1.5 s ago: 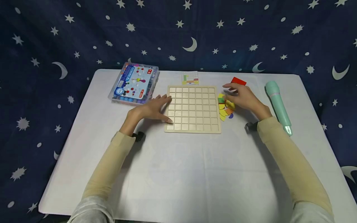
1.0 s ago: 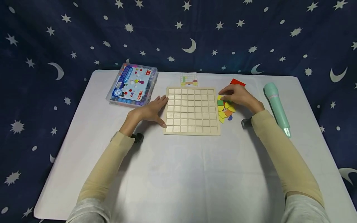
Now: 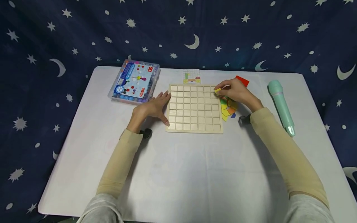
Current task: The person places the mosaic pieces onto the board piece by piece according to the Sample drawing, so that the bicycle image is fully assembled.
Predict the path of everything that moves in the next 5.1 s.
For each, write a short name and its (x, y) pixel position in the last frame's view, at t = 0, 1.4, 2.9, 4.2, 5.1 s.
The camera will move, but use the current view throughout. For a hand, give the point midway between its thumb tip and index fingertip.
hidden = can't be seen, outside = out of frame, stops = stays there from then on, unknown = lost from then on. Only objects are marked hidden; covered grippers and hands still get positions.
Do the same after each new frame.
yellow mosaic piece: (218, 91) (188, 99) (188, 103) stops
right hand: (218, 91) (188, 96) (196, 101) (226, 103) (224, 100)

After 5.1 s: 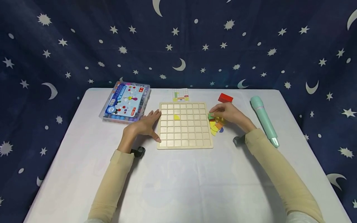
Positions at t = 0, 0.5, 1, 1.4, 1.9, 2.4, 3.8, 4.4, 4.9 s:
green square mosaic piece: (211, 116) (197, 114) (184, 114) (177, 114) (172, 116) stops
right hand: (211, 114) (199, 112) (187, 113) (179, 114) (173, 116) (172, 118) (202, 111) (220, 110) (221, 112)

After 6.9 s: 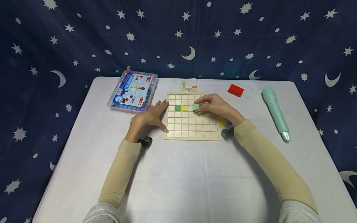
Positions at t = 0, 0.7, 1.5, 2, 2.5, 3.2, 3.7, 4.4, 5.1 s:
green square mosaic piece: (196, 107) (182, 111) (178, 114) stops
right hand: (198, 106) (183, 112) (179, 115) (184, 114) (187, 113) (217, 104) (227, 102) stops

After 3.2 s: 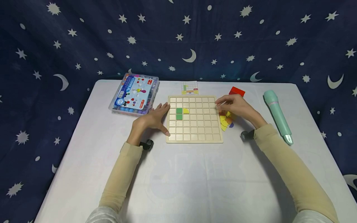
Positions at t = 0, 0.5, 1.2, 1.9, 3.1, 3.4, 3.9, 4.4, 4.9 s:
green square mosaic piece: (226, 106) (226, 106) (227, 106) (222, 107) (195, 118) (189, 120) (182, 122) (179, 123) (179, 124)
right hand: (218, 106) (228, 104) (229, 106) (226, 105) (198, 118) (192, 119) (183, 122) stops

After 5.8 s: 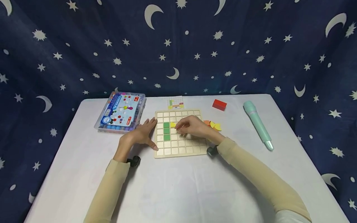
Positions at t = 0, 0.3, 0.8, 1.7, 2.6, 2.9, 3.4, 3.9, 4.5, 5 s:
yellow mosaic piece: (213, 124) hidden hidden (212, 124) (202, 125) (196, 127) (185, 128) (178, 129) (173, 134) (164, 140)
right hand: (178, 131) (189, 128) (204, 125) (214, 126) (203, 126) (196, 127) (185, 129) (177, 130) (172, 133) (164, 139)

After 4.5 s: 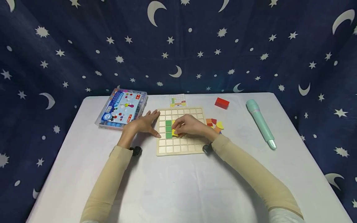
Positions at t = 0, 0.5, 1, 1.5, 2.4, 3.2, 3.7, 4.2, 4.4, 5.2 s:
yellow mosaic piece: (175, 133) (166, 139) (163, 141) stops
right hand: (174, 132) (166, 137) (163, 139) (161, 141) (162, 140) (188, 129) (209, 128) (212, 127) (211, 128) (208, 127)

